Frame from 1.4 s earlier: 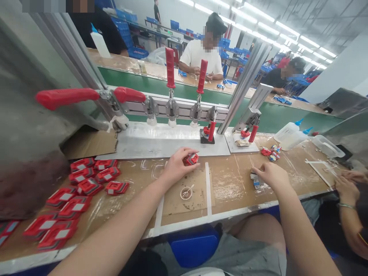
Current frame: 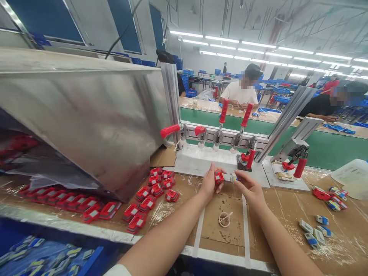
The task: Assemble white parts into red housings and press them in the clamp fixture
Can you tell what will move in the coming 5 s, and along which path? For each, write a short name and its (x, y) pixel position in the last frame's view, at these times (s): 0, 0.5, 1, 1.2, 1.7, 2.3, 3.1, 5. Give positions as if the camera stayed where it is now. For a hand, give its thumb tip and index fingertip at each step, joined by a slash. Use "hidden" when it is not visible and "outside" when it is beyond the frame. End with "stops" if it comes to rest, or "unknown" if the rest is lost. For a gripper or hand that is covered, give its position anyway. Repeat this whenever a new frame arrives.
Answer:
red plastic housing: (219, 177) (222, 188) (217, 193) (225, 186) (254, 181) (249, 176) (250, 162) (243, 165)
white and blue insert: (230, 177) (226, 187) (224, 184) (231, 178) hidden hidden hidden (241, 164)
red-handled toggle clamp lever: (251, 159) (251, 159) (251, 159) (251, 159) (251, 159) (251, 159) (265, 149) (258, 155)
left hand: (214, 162)/(225, 173) (225, 172)/(228, 184) (226, 170)/(227, 184) (227, 161)/(233, 177) (250, 186)/(250, 171) (240, 179)/(241, 169) (248, 166)/(245, 158) (240, 162)/(236, 163)
right hand: (236, 181)/(234, 172) (237, 195)/(229, 189) (236, 195)/(227, 189) (233, 189)/(234, 173) (249, 177)/(256, 162) (256, 166)/(255, 167) (273, 154)/(262, 150) (241, 169)/(241, 161)

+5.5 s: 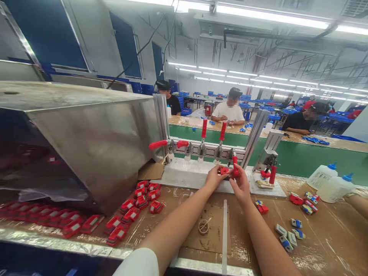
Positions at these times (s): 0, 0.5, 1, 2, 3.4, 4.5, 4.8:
red-handled toggle clamp lever: (235, 166) (239, 157) (236, 165) (234, 168) stops
red-handled toggle press lever: (273, 174) (273, 174) (273, 174) (273, 174) (296, 158) (273, 174) (273, 173)
left hand: (228, 175)/(225, 169) (231, 171)/(229, 164) (231, 169)/(229, 163) (230, 169)/(229, 164) (287, 194)/(282, 188) (153, 214)/(151, 211) (160, 216)/(155, 204)
right hand: (232, 177)/(236, 164) (243, 158)/(238, 155) (237, 167)/(236, 169) (234, 170)/(231, 170) (310, 170)/(303, 157) (274, 185)/(272, 178) (228, 193)/(226, 191)

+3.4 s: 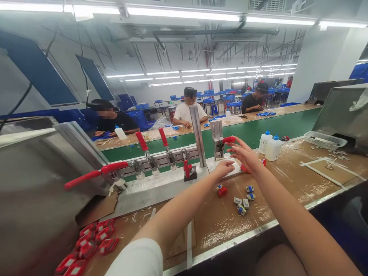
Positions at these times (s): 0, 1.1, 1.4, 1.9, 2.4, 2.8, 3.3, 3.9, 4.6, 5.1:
thin wooden glue stick: (166, 235) (166, 235) (166, 235) (172, 219) (177, 205) (181, 195) (181, 195) (175, 202) (166, 233) (179, 196)
red-handled toggle press lever: (229, 140) (223, 159) stops
red plastic housing: (109, 246) (109, 246) (111, 249) (159, 203) (176, 198) stops
left hand: (237, 171)/(235, 167) (98, 260)/(98, 257) (114, 256)/(104, 247) (161, 207)/(161, 199) (180, 207)/(179, 192) stops
right hand: (233, 147)/(231, 138) (220, 170)/(221, 164) (181, 196)/(181, 194) (167, 234)/(179, 232) (166, 235)/(175, 234) (182, 189)/(190, 198) (182, 188)/(190, 196) (178, 197)/(188, 202) (167, 226)/(180, 222) (180, 189)/(188, 197)

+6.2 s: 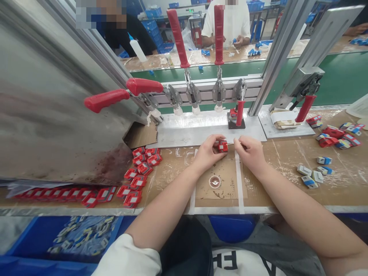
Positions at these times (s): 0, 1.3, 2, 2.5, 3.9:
thin wooden glue stick: (231, 144) (216, 181) stops
red-handled toggle press lever: (305, 109) (305, 109) (305, 109) (305, 109) (362, 75)
red plastic housing: (221, 146) (217, 141) (224, 148) (238, 134) (283, 110)
white and blue insert: hidden (250, 128) (231, 149) (240, 129) hidden
left hand: (225, 154)/(225, 140) (227, 151)/(218, 134) (229, 151)/(225, 137) (237, 141)/(235, 133) (291, 115)/(283, 108)
right hand: (236, 140)/(245, 151) (243, 136)/(242, 129) (233, 152)/(228, 146) (241, 144)/(236, 124) outside/(344, 75)

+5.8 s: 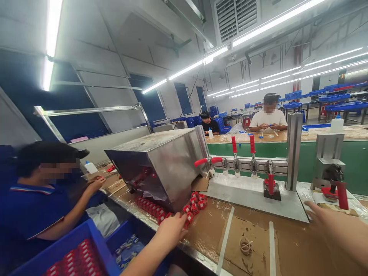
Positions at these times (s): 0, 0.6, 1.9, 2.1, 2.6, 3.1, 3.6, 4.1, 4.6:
thin wooden glue stick: (248, 245) (248, 245) (255, 232) (256, 230) (259, 207) (257, 207) (260, 211) (249, 245) (260, 214)
red plastic housing: (189, 219) (197, 221) (245, 199) (248, 206) (251, 212) stops
left hand: (184, 231)/(187, 220) (196, 228)/(197, 217) (243, 191)/(252, 188) (255, 210)/(255, 199) (259, 222)/(256, 213) stops
right hand: (297, 210)/(297, 206) (244, 229)/(257, 240) (245, 237)/(257, 245) (256, 217)/(268, 230) (261, 202)/(270, 216) (259, 202)/(270, 217) (263, 206)/(275, 218) (249, 237)/(262, 244) (261, 205)/(270, 220)

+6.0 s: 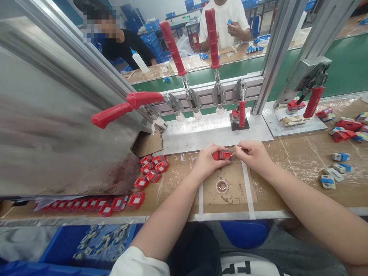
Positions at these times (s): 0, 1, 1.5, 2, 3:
thin wooden glue stick: (233, 154) (223, 181) stops
red plastic housing: (222, 155) (218, 145) (211, 146) (213, 145) (223, 148)
white and blue insert: (327, 182) (325, 182) (246, 137) (224, 144) (231, 147)
left hand: (230, 162)/(229, 152) (226, 149)/(223, 140) (215, 150)/(217, 137) (223, 152)/(220, 137) (221, 154)/(213, 149)
right hand: (236, 147)/(249, 154) (317, 181)/(324, 177) (249, 139)/(242, 131) (231, 148)/(222, 135) (224, 153)/(224, 141)

